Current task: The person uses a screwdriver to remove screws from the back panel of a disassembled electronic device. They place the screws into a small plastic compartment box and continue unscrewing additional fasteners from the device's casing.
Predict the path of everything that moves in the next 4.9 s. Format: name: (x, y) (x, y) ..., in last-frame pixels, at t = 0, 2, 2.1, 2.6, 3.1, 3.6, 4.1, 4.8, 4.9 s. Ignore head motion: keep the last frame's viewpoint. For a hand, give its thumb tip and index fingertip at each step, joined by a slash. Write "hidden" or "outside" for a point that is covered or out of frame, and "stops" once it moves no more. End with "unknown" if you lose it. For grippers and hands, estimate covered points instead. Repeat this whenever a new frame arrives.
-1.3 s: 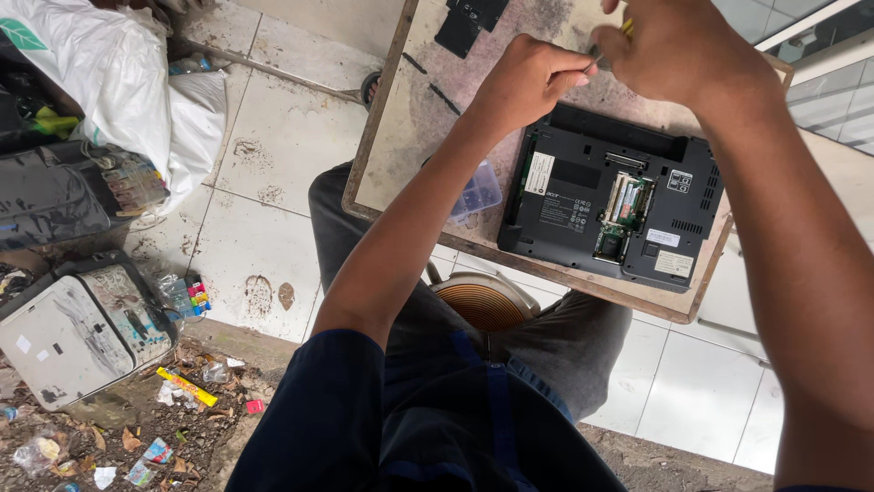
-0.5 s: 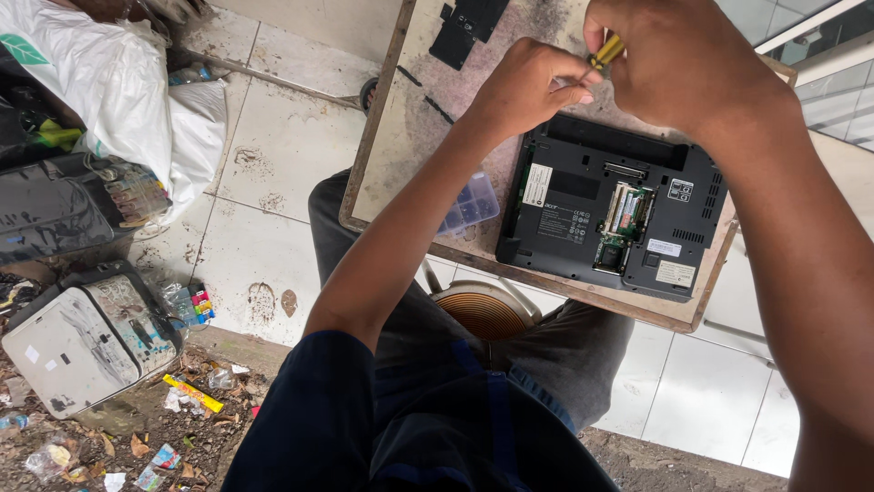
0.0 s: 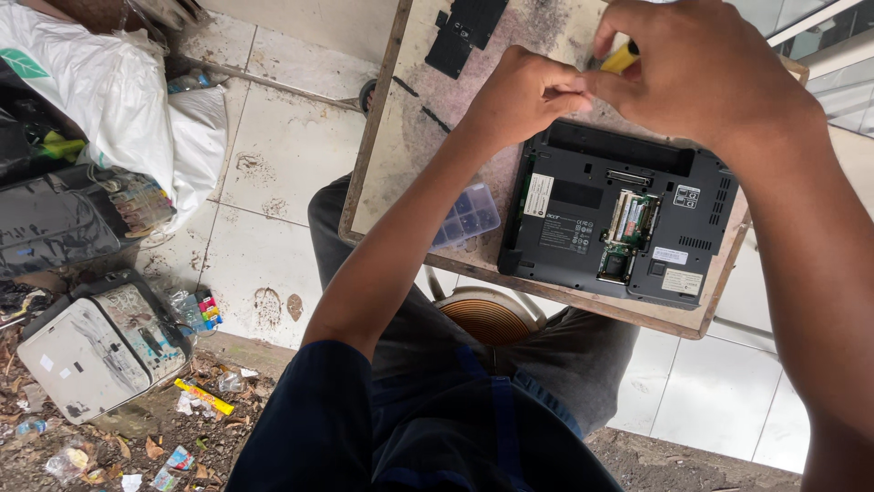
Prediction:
long thin screwdriver with yellow striped handle: (615, 61) hidden (688, 58) (570, 195) (562, 208) (527, 218) (507, 216) (531, 220) (533, 219)
left hand: (596, 109)/(586, 99) (513, 134)/(511, 109) (494, 138)/(486, 109) (520, 167)/(518, 123) (499, 249)/(501, 188) (462, 232)/(468, 207) (461, 220)/(463, 195) (468, 255)/(470, 226) (465, 247)/(469, 228)

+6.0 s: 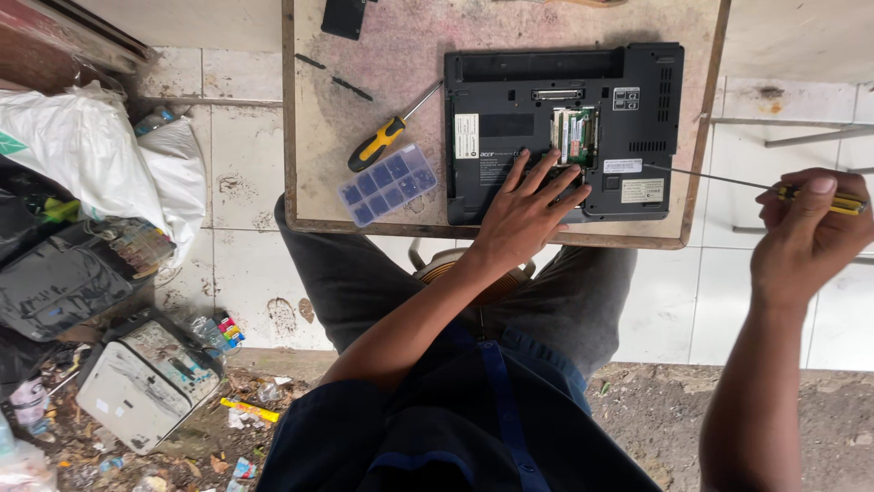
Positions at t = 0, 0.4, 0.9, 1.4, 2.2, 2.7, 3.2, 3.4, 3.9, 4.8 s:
long thin screwdriver with yellow striped handle: (778, 190) (777, 218) (757, 249) (673, 257) (646, 231) (623, 222) (602, 218) (605, 220) (622, 222) (614, 224)
left hand: (567, 223)/(589, 188) (546, 221)/(571, 187) (551, 218)/(555, 190) (551, 216)/(555, 191) (614, 234)/(623, 234) (620, 232)/(618, 227) (616, 230)/(610, 223) (622, 235)/(613, 229) (619, 228)/(628, 219) (615, 234)/(623, 225)
right hand: (831, 174)/(792, 186) (816, 209)/(807, 217) (781, 241)/(783, 245) (665, 258)/(682, 253) (631, 253)/(629, 218) (634, 229)/(628, 198) (645, 251)/(603, 204) (637, 227)/(617, 199) (648, 227)/(646, 217) (632, 230)/(614, 201)

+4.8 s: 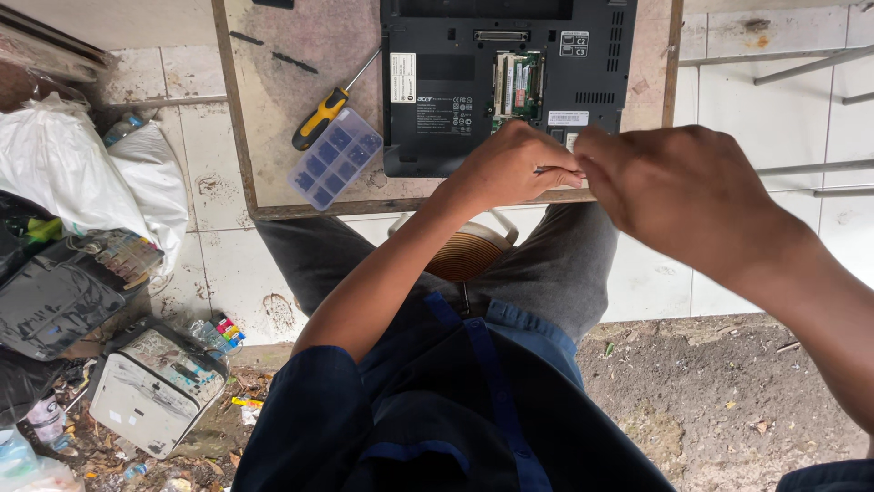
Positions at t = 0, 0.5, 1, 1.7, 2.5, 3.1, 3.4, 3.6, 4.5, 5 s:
black Acer laptop: (507, 82) (507, 82) (507, 82) (507, 82) (507, 82) (507, 82) (507, 82) (507, 82) (512, 87) (532, 81)
long thin screwdriver with yellow striped handle: (569, 171) (578, 174) (557, 167) (554, 166) (621, 156) (717, 118) (758, 103) (763, 71) (639, 142) (623, 210)
left hand: (581, 185)/(588, 174) (577, 183)/(589, 175) (580, 184)/(584, 175) (579, 183)/(569, 181) (528, 190)/(563, 135) (519, 166)/(564, 139) (517, 164)/(555, 143) (522, 163)/(551, 149) (620, 133)/(575, 54) (592, 212)/(608, 100)
right hand: (588, 175)/(566, 146) (592, 190)/(571, 154) (587, 175)/(570, 148) (600, 172)/(571, 160) (611, 157)/(616, 152) (705, 105)/(722, 103) (750, 83)/(761, 89) (735, 69)/(736, 76) (624, 139)/(620, 160) (617, 183)/(601, 189)

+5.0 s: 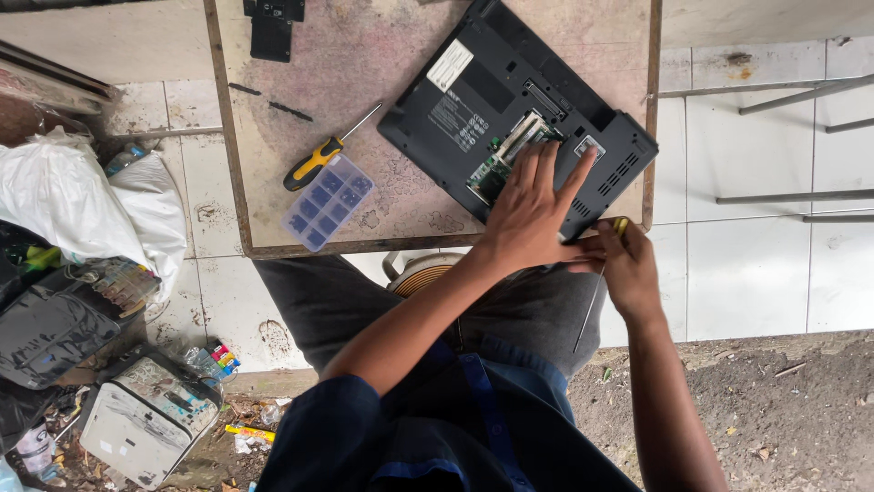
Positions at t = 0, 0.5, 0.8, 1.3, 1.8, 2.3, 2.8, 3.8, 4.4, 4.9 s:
black Acer laptop: (519, 128) (476, 115) (470, 117) stops
long thin screwdriver with yellow striped handle: (610, 249) (606, 214) (615, 216) (643, 221) (666, 222) (663, 205) (648, 204) (591, 174) (621, 177) (588, 204)
left hand: (580, 251)/(591, 149) (479, 247)/(536, 157) (457, 250)/(517, 177) (475, 245)/(499, 166) (489, 231)/(499, 161) (487, 229)/(500, 156) (482, 231)/(502, 161) (503, 221)/(503, 155) (580, 191)/(595, 185) (581, 205)/(578, 198)
right hand: (604, 223)/(589, 228) (601, 200)/(586, 208) (629, 204)/(618, 207) (666, 216)/(662, 213) (696, 220)/(692, 214) (689, 203)/(685, 201) (666, 199)/(668, 200) (577, 188)/(587, 174) (601, 171)/(608, 184) (600, 183)/(598, 180)

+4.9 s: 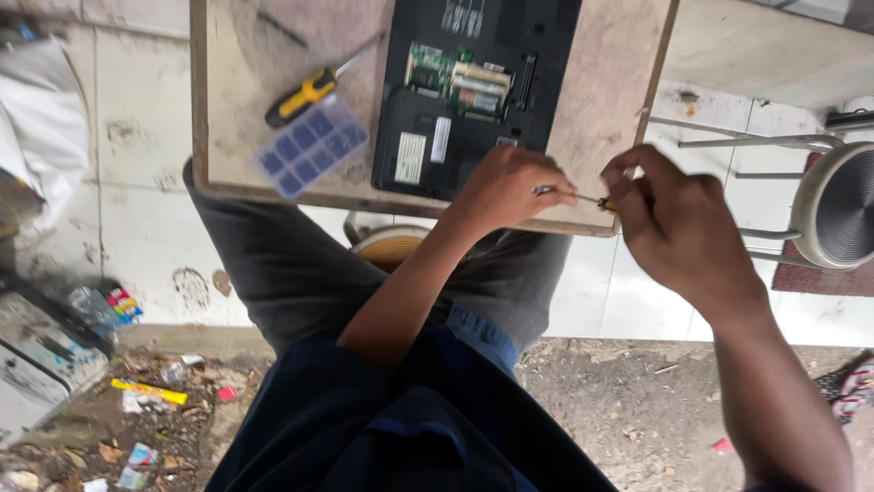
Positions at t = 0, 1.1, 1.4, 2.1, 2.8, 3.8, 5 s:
long thin screwdriver with yellow striped handle: (601, 202) (620, 196) (608, 192) (616, 200) (609, 201) (610, 183) (586, 141)
left hand: (576, 203)/(573, 196) (578, 196)/(584, 188) (577, 194)/(589, 184) (584, 198)/(584, 192) (578, 197)/(584, 191) (570, 191)/(578, 185) (487, 228)/(562, 173)
right hand: (619, 184)/(613, 181) (625, 188)/(631, 181) (608, 194)/(598, 167) (616, 196)/(623, 182) (618, 199)/(603, 180) (615, 179)/(622, 174) (571, 146)/(576, 140)

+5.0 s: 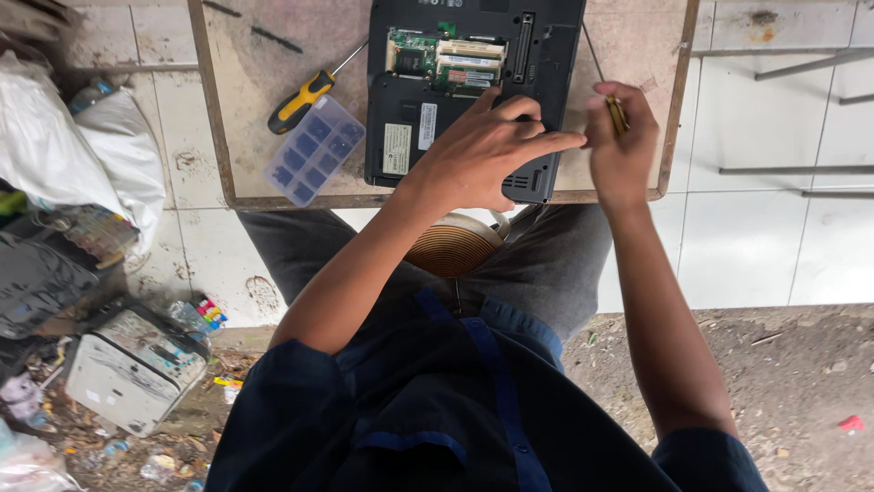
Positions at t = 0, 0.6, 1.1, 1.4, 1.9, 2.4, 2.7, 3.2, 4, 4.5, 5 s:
long thin screwdriver with yellow striped handle: (608, 93) (592, 108) (652, 207) (633, 196) (581, 187) (586, 184) (582, 178) (572, 156) (544, 161) hidden hidden
left hand: (506, 205)/(579, 133) (483, 207)/(552, 153) (497, 212)/(532, 151) (500, 211)/(529, 151) (497, 210)/(526, 152) (538, 186)/(554, 164) (548, 186)/(558, 189) (555, 181)/(538, 179) (547, 171)/(534, 176) (535, 175)/(524, 187) (556, 173)/(560, 175)
right hand: (590, 101)/(595, 94) (566, 138)/(572, 97) (661, 192)/(658, 212) (629, 180)/(637, 198) (568, 173)/(597, 192) (572, 177)/(584, 189) (552, 204)/(563, 149) (570, 177)/(564, 160) (573, 168)/(554, 158) (589, 184)/(516, 155) (615, 181)/(526, 164)

